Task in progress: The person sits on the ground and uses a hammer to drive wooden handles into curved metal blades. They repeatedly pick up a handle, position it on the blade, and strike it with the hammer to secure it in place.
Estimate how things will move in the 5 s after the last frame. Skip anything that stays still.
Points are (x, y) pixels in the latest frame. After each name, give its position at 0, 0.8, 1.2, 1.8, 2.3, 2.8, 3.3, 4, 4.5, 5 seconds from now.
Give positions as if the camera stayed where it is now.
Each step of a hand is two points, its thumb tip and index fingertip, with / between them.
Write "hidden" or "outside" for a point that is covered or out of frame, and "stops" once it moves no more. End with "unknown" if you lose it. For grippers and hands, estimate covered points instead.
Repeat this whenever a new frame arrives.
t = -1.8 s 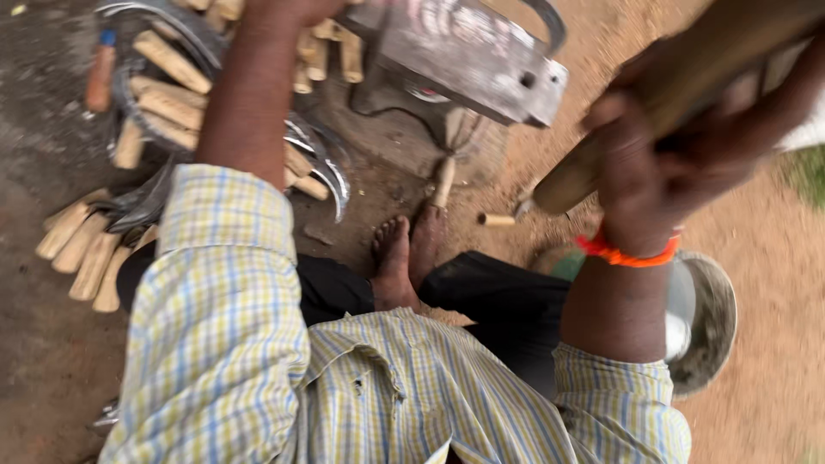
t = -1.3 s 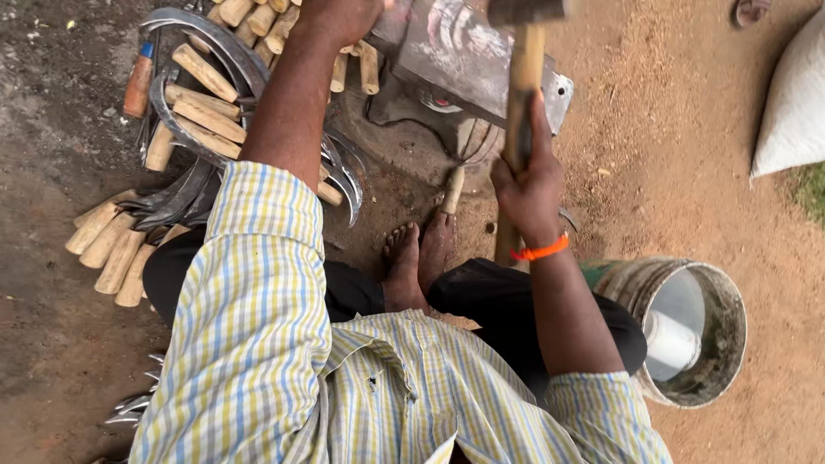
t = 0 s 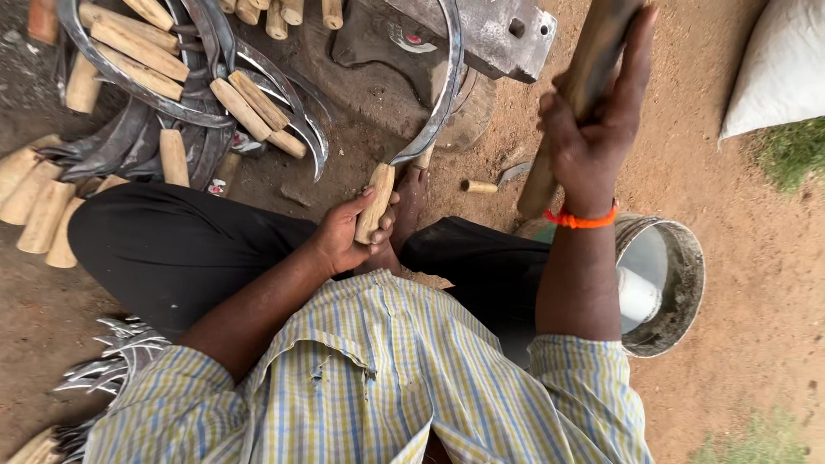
wooden-handled hammer: (590, 64) (552, 37) (571, 42) (495, 56) (510, 84) (490, 97) (519, 66) (501, 62) (483, 51) (502, 93)
sickle with wooden handle: (415, 147) (431, 141) (426, 134) (423, 118) (412, 76) (419, 43) (362, 63) (332, 64) (367, 34) (385, 32)
left hand: (368, 187)/(395, 198) (374, 190)/(399, 204) (369, 183)/(395, 195) (364, 172)/(389, 182) (396, 162)/(382, 144) (405, 137)/(383, 109) (322, 147)/(330, 115) (301, 165)/(300, 124) (309, 126)/(323, 81) (378, 126)/(362, 91)
right hand: (542, 106)/(595, 45) (518, 84)/outside (543, 88)/(595, 4) (503, 114)/(522, 36) (496, 144)/(520, 76) (479, 159)/(501, 100) (504, 120)/(530, 52) (499, 116)/(519, 43) (473, 101)/(490, 32) (489, 148)/(513, 85)

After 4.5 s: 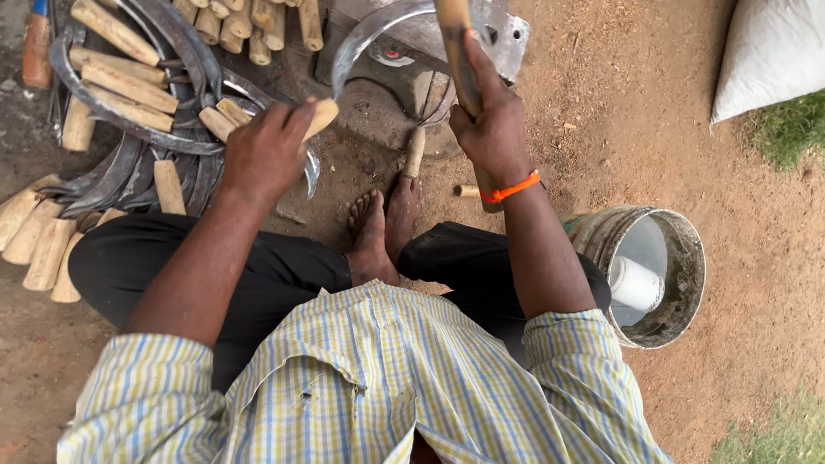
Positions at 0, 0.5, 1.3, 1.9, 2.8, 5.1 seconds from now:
wooden-handled hammer: (462, 58) (495, 99) (502, 107) (477, 67) (474, 96) (472, 113)
sickle with wooden handle: (348, 52) (365, 48) (348, 44) (309, 84) (278, 52) (172, 416)
left hand: (299, 145)/(309, 100) (367, 140)/(348, 107) (339, 147)/(321, 109) (293, 183)/(296, 152) (255, 131)/(298, 137) (227, 420)/(189, 413)
right hand: (457, 107)/(466, 39) (477, 152)/(495, 89) (466, 149)/(494, 85) (461, 96)/(484, 23) (464, 138)/(493, 80) unknown

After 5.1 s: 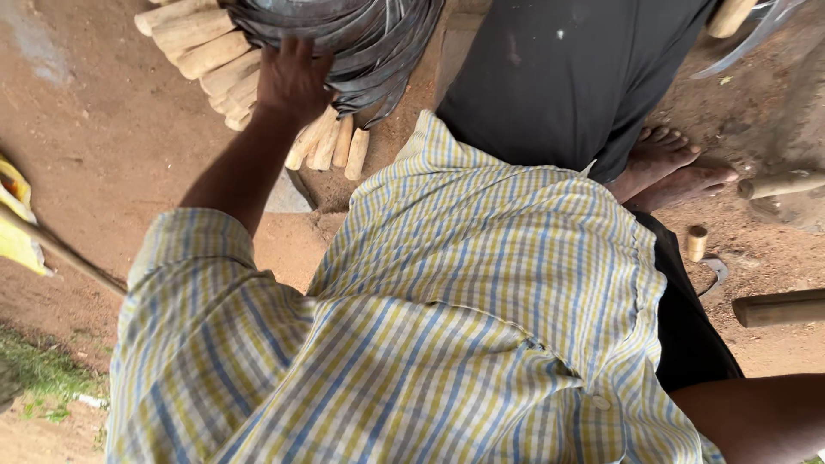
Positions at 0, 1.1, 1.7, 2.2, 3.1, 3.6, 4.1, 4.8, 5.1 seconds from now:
wooden-handled hammer: (793, 308) (793, 308) (793, 308) (793, 308) (793, 308) outside outside outside outside
left hand: (338, 91)/(325, 42) outside outside unknown

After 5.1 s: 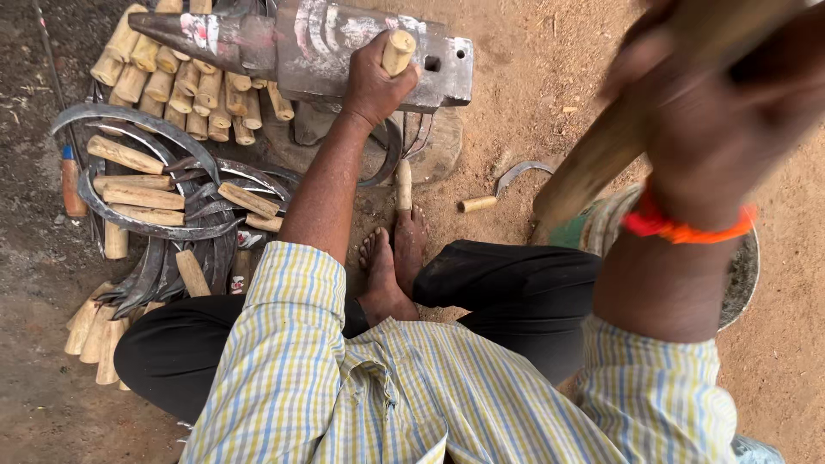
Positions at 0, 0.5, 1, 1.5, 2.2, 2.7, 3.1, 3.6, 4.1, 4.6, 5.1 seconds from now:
wooden-handled hammer: (657, 84) (468, 113) (440, 142) (450, 144) (450, 141) (593, 114) (412, 114) (377, 120) (450, 126) (441, 137) (442, 135)
sickle with wooden handle: (396, 58) (379, 54) (46, 52) (353, 122) (357, 111) (366, 71) (366, 67) (354, 75) (338, 78) (352, 82) (359, 100)
left hand: (421, 58)/(417, 42) (410, 55)/(398, 36) (108, 102)/(49, 54) (370, 200)/(365, 172) (379, 181)/(354, 163) (362, 110)/(365, 107) (360, 107)/(359, 104) (358, 103)/(361, 106) (317, 149)/(357, 137) (346, 160)/(345, 143) (383, 173)/(356, 153)
right hand: (622, 78)/(729, 1) (464, 136)/(474, 50) (434, 169)/(456, 96) (439, 162)/(470, 96) (447, 160)/(473, 92) (600, 121)/(643, 85) (443, 129)/(436, 60) (433, 117)/(418, 32) (456, 152)/(467, 85) (442, 164)/(453, 98) (444, 161)/(454, 98)

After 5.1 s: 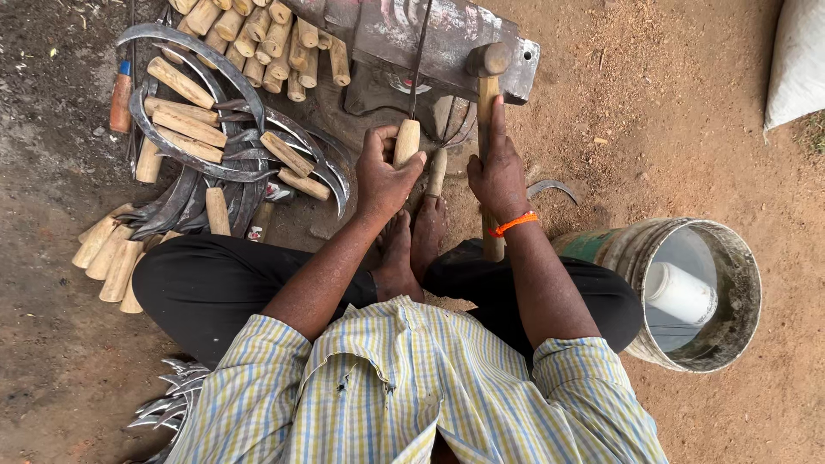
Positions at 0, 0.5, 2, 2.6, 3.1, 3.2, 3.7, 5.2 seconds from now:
wooden-handled hammer: (489, 129) (491, 129) (542, 105) (595, 104) (541, 100) (518, 110) (550, 94) (511, 95)
sickle with wooden handle: (415, 80) (418, 78) (436, 97) (447, 86) (455, 76) (453, 79) (431, 92) (397, 110)
left hand: (421, 155)/(398, 131) (422, 152)/(399, 130) (389, 177)/(401, 145) (400, 166)/(411, 131) (411, 152)/(422, 117) (409, 154)/(420, 120) (389, 177)/(399, 141) (368, 202)/(370, 163)
right hand: (477, 159)/(504, 99) (480, 157)/(505, 95) (535, 137)/(563, 67) (553, 128)/(603, 69) (538, 122)/(585, 70) (536, 132)/(567, 64) (539, 125)/(565, 49) (522, 122)/(529, 42)

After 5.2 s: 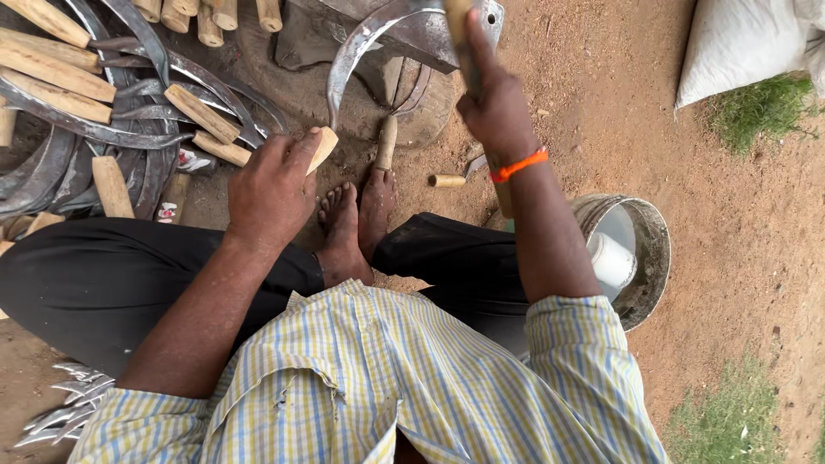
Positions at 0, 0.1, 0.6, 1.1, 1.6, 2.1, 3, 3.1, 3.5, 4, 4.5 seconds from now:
wooden-handled hammer: (469, 64) (495, 56) (524, 62) (491, 77) (530, 48) (483, 44) (499, 50) (482, 57) (513, 67) (495, 81) (475, 103)
sickle with wooden handle: (342, 71) (335, 72) (313, 77) (307, 76) (404, 115) (413, 135) (404, 109) (407, 102) (413, 85) (413, 65) (401, 51)
left hand: (310, 177)/(311, 133) (304, 179)/(306, 134) (291, 183)/(289, 144) (290, 188)/(284, 146) (338, 177)/(354, 171) (330, 189)/(347, 188) (332, 167)/(347, 163) (333, 161)/(349, 157) (343, 141)/(356, 138) (352, 122)/(365, 120) (381, 145)/(368, 99)
right hand: (478, 94)/(493, 6) (482, 89)/(502, 8) (504, 89)/(539, 9) (489, 121)/(519, 42) (505, 83)/(550, 5) (496, 76)/outside (493, 87)/(515, 1) (486, 95)/(501, 9) (494, 105)/(519, 25) (491, 116)/(517, 34) (468, 140)/(492, 75)

